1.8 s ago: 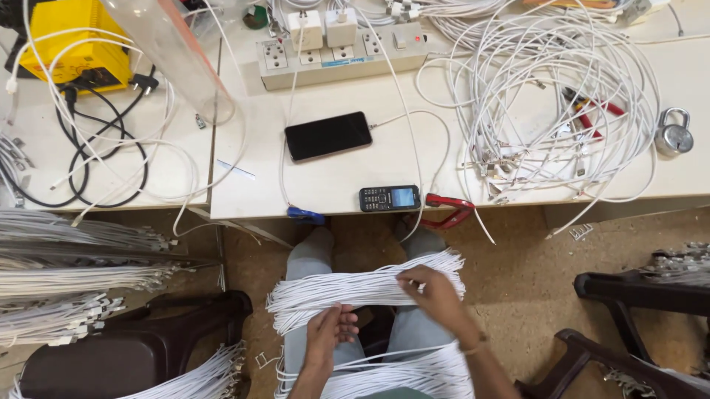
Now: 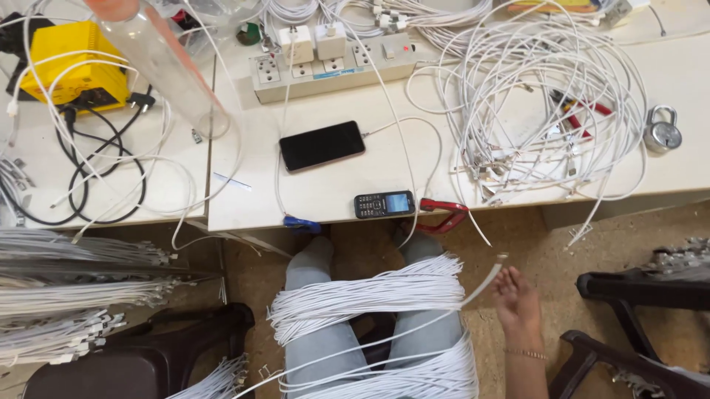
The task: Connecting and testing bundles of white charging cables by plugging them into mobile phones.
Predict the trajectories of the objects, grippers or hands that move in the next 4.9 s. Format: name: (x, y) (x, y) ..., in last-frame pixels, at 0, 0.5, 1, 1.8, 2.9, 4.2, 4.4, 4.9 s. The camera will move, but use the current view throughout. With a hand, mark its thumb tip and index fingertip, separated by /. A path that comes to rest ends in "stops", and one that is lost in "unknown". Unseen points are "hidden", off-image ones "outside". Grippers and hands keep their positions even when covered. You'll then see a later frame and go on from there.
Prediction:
white charging cable: (361, 348) (335, 346) (353, 369) stops
right hand: (514, 273)/(506, 267) (459, 249)/(476, 254) (466, 262)/(462, 257) (408, 225)/(407, 227) (409, 224)/(407, 227) (410, 224)/(406, 227) (411, 224)/(406, 228) (426, 258)/(422, 258)

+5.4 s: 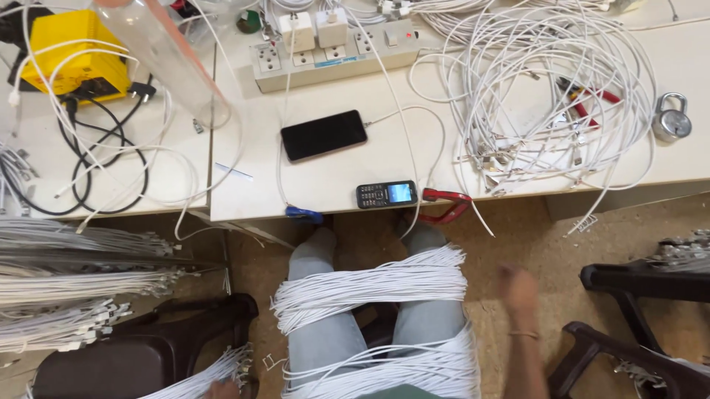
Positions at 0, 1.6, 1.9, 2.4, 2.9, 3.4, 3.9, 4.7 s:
white charging cable: hidden (352, 337) (329, 339) (364, 362) (372, 363) (346, 321) stops
right hand: (497, 275)/(498, 264) (519, 273)/(518, 263) (489, 295)/(493, 265) (388, 270)/(390, 259) (379, 269)/(372, 264) (408, 218)/(403, 220) stops

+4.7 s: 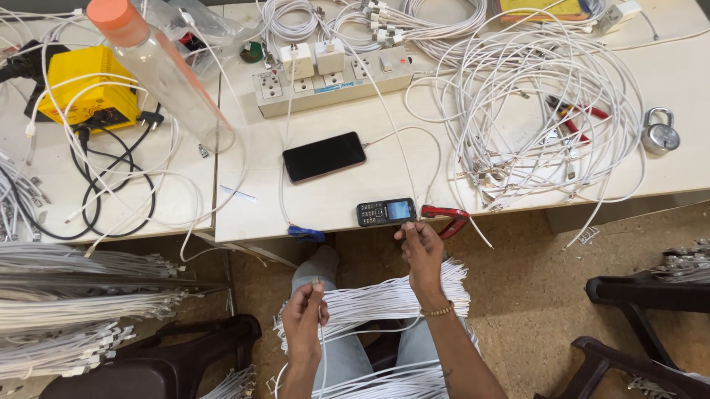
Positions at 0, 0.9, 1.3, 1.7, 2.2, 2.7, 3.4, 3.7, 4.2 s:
white charging cable: (353, 332) (344, 333) (351, 328) (351, 328) (357, 332) (357, 332) (359, 337) (359, 335) outside
left hand: (318, 287)/(323, 288) (299, 243)/(300, 241) (298, 238)/(297, 239) (299, 238)/(300, 240) (298, 236)/(299, 238) (293, 238)/(302, 239) (294, 238)/(302, 242) (300, 260)/(307, 264) outside
right hand: (409, 224)/(404, 228) (408, 223)/(404, 228) (409, 222)/(404, 227) (409, 220)/(405, 225) (409, 222)/(405, 227) (408, 224)/(405, 230) (407, 224)/(404, 231) (409, 248)/(409, 253) (530, 305)/(550, 303)

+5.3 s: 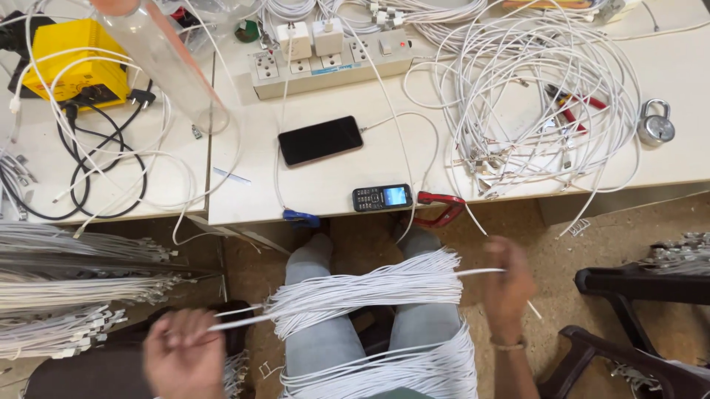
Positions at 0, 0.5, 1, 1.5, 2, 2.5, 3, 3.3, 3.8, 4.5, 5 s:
white charging cable: (355, 295) (368, 342) (350, 346) (355, 355) (358, 354) (357, 357) stops
right hand: (493, 251)/(495, 244) (523, 279)/(519, 274) (455, 243)/(452, 233) (396, 215)/(390, 214) (396, 210)/(391, 212) (395, 212)/(397, 216) stops

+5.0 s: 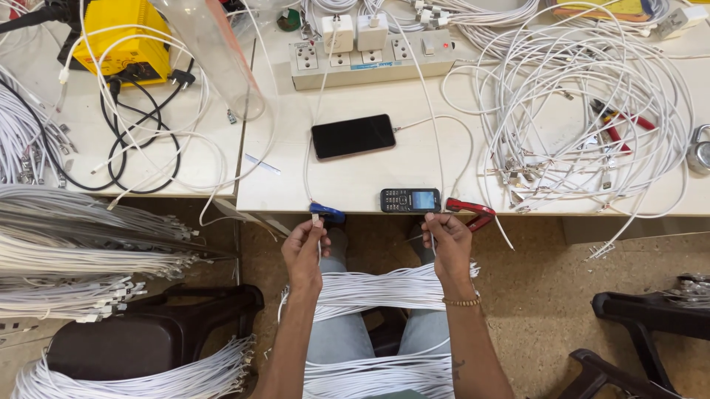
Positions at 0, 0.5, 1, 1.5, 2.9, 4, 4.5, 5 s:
white charging cable: hidden hidden hidden hidden hidden (364, 294) (379, 327) (377, 327)
right hand: (430, 216)/(429, 221) (429, 216)/(429, 221) (431, 214)/(429, 219) (430, 215)/(430, 221) (469, 298)/(467, 281) (447, 283)/(460, 277) (534, 294)/(534, 289) (556, 270)/(574, 265)

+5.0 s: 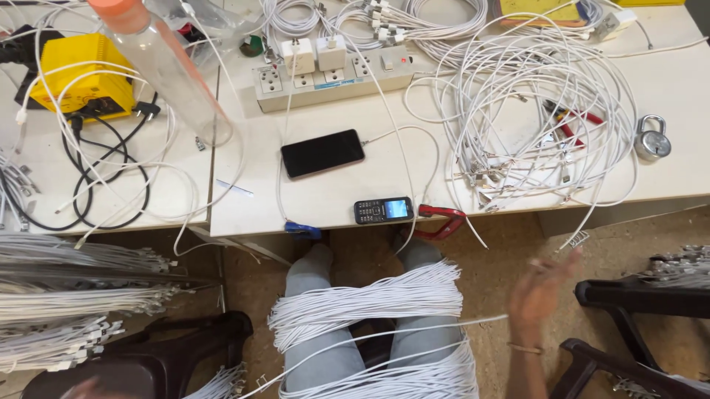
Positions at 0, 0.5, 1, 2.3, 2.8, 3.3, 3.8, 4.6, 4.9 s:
white charging cable: (366, 337) (377, 320) (376, 318) (373, 321) (354, 324) (349, 324) (346, 320) outside hidden
left hand: (159, 354)/(170, 346) (305, 294)/(312, 288) (297, 302)/(306, 296) (304, 276)/(315, 273) (299, 240)/(309, 239) (299, 234)/(308, 236) (299, 233)/(308, 237) unknown
right hand: (535, 264)/(551, 256) (430, 242)/(425, 241) (426, 228)/(421, 227) (414, 225)/(423, 224) (413, 224)/(419, 224) (413, 223)/(419, 224) (412, 224)/(410, 230) (559, 306)/(577, 310) (488, 303)/(491, 290)

